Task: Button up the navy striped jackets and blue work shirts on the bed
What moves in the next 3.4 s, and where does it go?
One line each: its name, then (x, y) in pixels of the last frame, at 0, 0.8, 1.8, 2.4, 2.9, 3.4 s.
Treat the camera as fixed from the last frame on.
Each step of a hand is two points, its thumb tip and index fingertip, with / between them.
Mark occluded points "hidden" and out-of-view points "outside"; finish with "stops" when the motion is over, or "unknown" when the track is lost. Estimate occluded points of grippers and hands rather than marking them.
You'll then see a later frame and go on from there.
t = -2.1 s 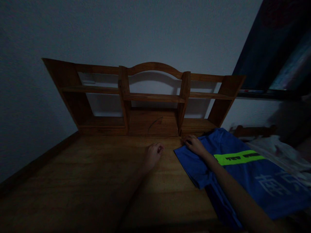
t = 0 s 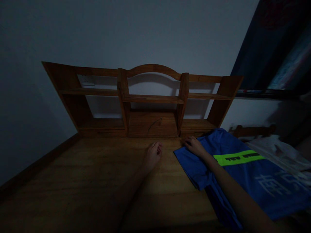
left hand: (159, 151)/(163, 147) (160, 151)/(163, 146) (159, 151)/(163, 145) (159, 151)/(162, 145) (159, 148)/(161, 144) (169, 149)/(169, 151)
right hand: (185, 143)/(184, 143) (185, 143)/(184, 143) (185, 143)/(184, 143) (185, 142)/(184, 143) (196, 135)/(192, 130) (254, 151)/(251, 145)

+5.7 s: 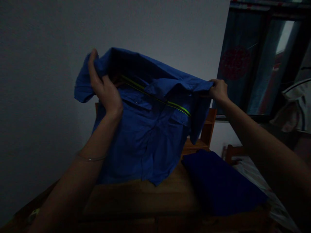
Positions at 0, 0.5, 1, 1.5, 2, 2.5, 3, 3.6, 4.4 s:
blue work shirt with neon yellow stripe: (146, 120) (151, 116) (159, 170) (159, 170) (158, 176) (159, 183) stops
right hand: (207, 86)/(206, 84) outside/(239, 12) (185, 125)/(182, 124) (166, 153)/(164, 153) (163, 162)/(159, 156) (164, 161)/(161, 158) stops

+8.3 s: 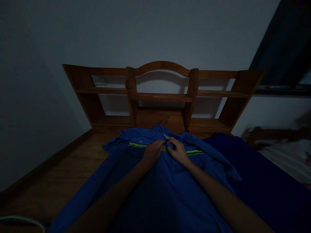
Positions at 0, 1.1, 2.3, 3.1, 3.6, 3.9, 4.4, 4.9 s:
blue work shirt with neon yellow stripe: (162, 180) (162, 180) (162, 180) (162, 180) (162, 180) (161, 178) (159, 175) (159, 167)
left hand: (164, 147)/(166, 144) (164, 146)/(166, 145) (171, 155)/(161, 159) (171, 156)/(161, 160) (171, 159)/(164, 161) (159, 141)/(154, 139) (136, 143)/(130, 141) (126, 125)/(130, 126)
right hand: (169, 147)/(167, 145) (170, 147)/(167, 145) (173, 142)/(170, 141) (173, 142)/(170, 141) (172, 143)/(170, 141) (180, 138)/(183, 130) (193, 143)/(195, 141) (195, 116)/(196, 114)

